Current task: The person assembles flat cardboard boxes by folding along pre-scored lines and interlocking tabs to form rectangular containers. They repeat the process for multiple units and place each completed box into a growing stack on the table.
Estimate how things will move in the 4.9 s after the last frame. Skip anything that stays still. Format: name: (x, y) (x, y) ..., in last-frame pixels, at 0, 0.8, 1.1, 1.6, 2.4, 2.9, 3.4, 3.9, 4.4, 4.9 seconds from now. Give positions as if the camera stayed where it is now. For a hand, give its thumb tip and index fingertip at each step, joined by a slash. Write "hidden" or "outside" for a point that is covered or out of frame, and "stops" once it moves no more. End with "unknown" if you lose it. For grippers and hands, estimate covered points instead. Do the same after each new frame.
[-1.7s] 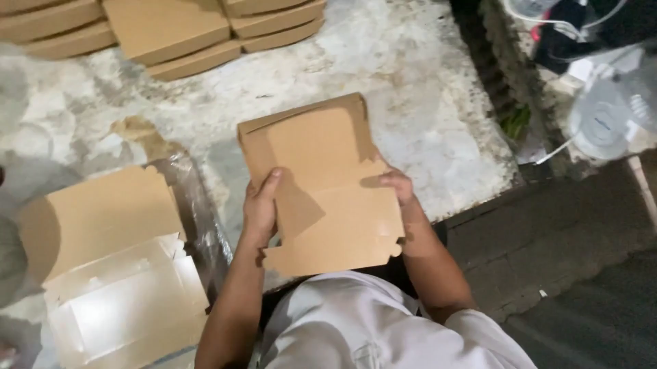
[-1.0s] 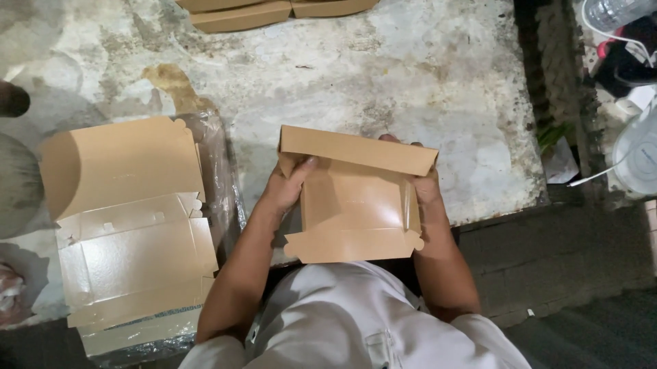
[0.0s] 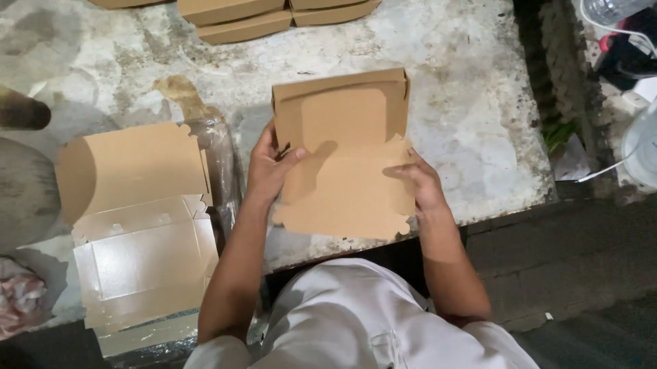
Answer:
brown cardboard clamshell box: (343, 154) (324, 133) (328, 135) (321, 143) (323, 133) (314, 141) (302, 147) (313, 157) (314, 155) (308, 156)
left hand: (306, 151)/(285, 114) (360, 178)/(361, 163) (350, 177)/(352, 172) (337, 170)/(339, 170) (340, 167)/(337, 167) (347, 172)/(349, 168) (341, 163)/(339, 171) (346, 162)/(341, 173) (343, 167)/(339, 170) (345, 170)/(343, 176)
right hand: (397, 171)/(402, 147) (386, 158)/(378, 141) (370, 159)/(372, 146) (366, 162)/(374, 153) (368, 158)/(385, 160) (356, 159)/(367, 138) (342, 173)/(342, 160) (349, 166)/(343, 159) (360, 165)/(347, 162) (352, 163)/(358, 154)

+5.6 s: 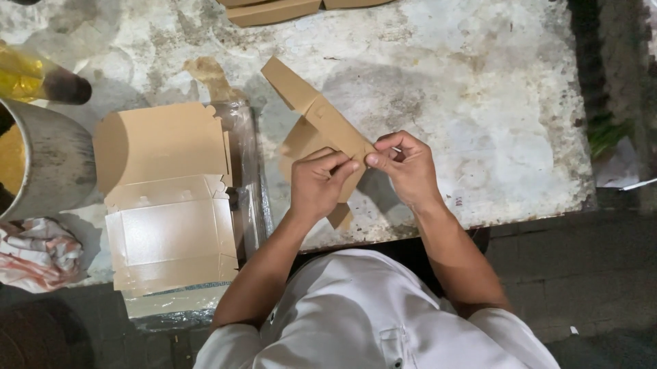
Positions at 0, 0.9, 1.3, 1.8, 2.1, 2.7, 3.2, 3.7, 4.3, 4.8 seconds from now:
brown cardboard clamshell box: (326, 135) (312, 139) (310, 144) (333, 136) (385, 145) (370, 120) (362, 126) (371, 122) (386, 115) (373, 138)
left hand: (359, 161)/(355, 174) (351, 156)/(351, 171) (357, 157)/(352, 174) (381, 178)/(377, 148) (320, 145)/(312, 134) (307, 145)/(300, 112) (319, 166)/(326, 129) (398, 207)/(391, 201) (372, 194)/(379, 193) (377, 188)/(368, 173)
right hand: (366, 158)/(376, 147) (365, 160)/(366, 156) (361, 165)/(363, 155) (383, 146)/(385, 145) (425, 137)/(420, 153) (414, 154)/(432, 117) (390, 153)/(420, 118) (410, 157)/(417, 148) (407, 178)/(415, 161) (385, 156)/(379, 150)

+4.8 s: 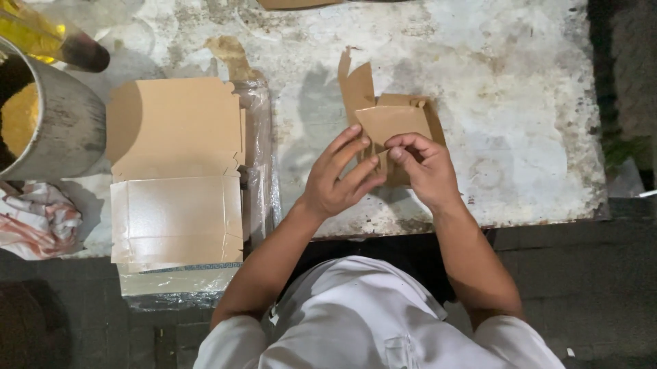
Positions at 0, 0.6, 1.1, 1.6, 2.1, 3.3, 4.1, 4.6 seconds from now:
brown cardboard clamshell box: (385, 128) (392, 132) (398, 129) (396, 133) (400, 129) (399, 130) (414, 131) (412, 158)
left hand: (386, 174)/(380, 156) (379, 163)/(386, 157) (383, 157)/(382, 152) (387, 155)/(391, 150) (378, 159)/(382, 155) (377, 172)/(387, 167) (372, 164)/(383, 153) (362, 199)/(377, 197)
right hand: (393, 148)/(388, 143) (386, 162)/(391, 162) (390, 155)/(393, 156) (387, 160)/(390, 149) (386, 162)/(387, 160) (381, 163)/(388, 147) (376, 175)/(383, 160) (427, 163)/(451, 106)

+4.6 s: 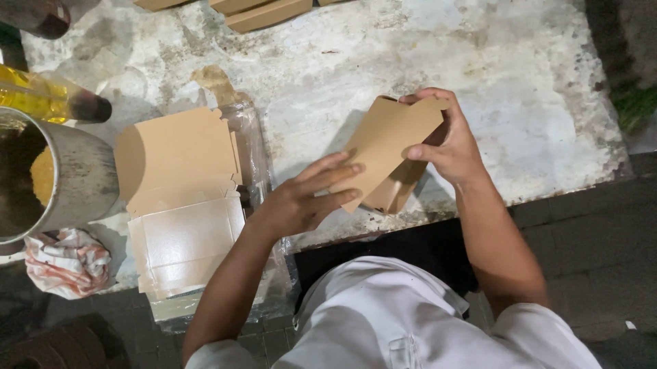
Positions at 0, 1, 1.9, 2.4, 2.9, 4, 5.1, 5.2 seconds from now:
brown cardboard clamshell box: (390, 152) (384, 190) (368, 161) (328, 172) (290, 149) (321, 164) (321, 152) (307, 146)
left hand: (346, 201)/(358, 196) (366, 184)/(357, 160) (361, 159)/(355, 157) (362, 162)/(359, 172) (332, 185)/(331, 193) (346, 168)/(349, 174) (350, 167)/(358, 167) (352, 169)/(358, 167)
right hand: (407, 153)/(423, 91) (376, 162)/(385, 139) (380, 154)/(415, 105) (373, 176)/(393, 133) (358, 187)/(358, 182) (355, 172)/(353, 166) (363, 165)/(363, 141) (363, 163)/(367, 137)

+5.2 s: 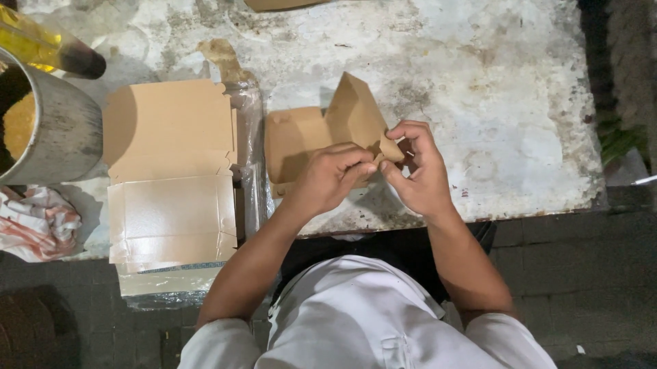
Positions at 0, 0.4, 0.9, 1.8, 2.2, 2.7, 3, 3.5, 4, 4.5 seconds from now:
brown cardboard clamshell box: (331, 135) (326, 139) (328, 140) (315, 110) (309, 130) (322, 127) (332, 127) (343, 133) (334, 134) (349, 137)
left hand: (372, 165)/(379, 164) (370, 162)/(369, 148) (366, 163)/(367, 150) (364, 163)/(374, 164) (369, 167)/(369, 155) (311, 174)/(264, 125) (311, 182)/(280, 122) (313, 191)/(293, 123) (315, 182)/(283, 128) (340, 194)/(324, 134)
right hand: (383, 161)/(391, 135) (389, 152)/(389, 144) (383, 155)/(391, 145) (369, 167)/(371, 151) (373, 166)/(370, 156) (376, 175)/(383, 151) (367, 177)/(370, 162) (379, 186)/(380, 175) (379, 191)/(376, 181) (361, 194)/(360, 189)

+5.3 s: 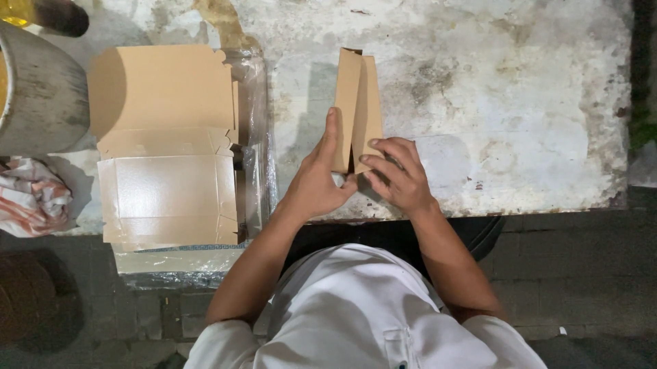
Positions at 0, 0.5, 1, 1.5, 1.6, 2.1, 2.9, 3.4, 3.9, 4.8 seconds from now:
brown cardboard clamshell box: (356, 111) (358, 111) (358, 113) (362, 112) (363, 112) (361, 112) (376, 127) (378, 156) (363, 122) outside
left hand: (353, 178)/(333, 107) (337, 173)/(321, 102) (330, 174)/(316, 101) (357, 178)/(339, 107) (358, 179)/(339, 108) (366, 177)/(340, 109) (350, 169)/(380, 140) (345, 173)/(368, 156) (333, 140)/(348, 124) outside
right hand: (365, 169)/(361, 156) (372, 164)/(371, 155) (378, 164)/(374, 160) (364, 169)/(357, 158) (368, 170)/(359, 157) (370, 161)/(363, 152) (426, 145)/(481, 109) (395, 172)/(402, 133) (396, 145)/(404, 127) (396, 131)/(391, 124)

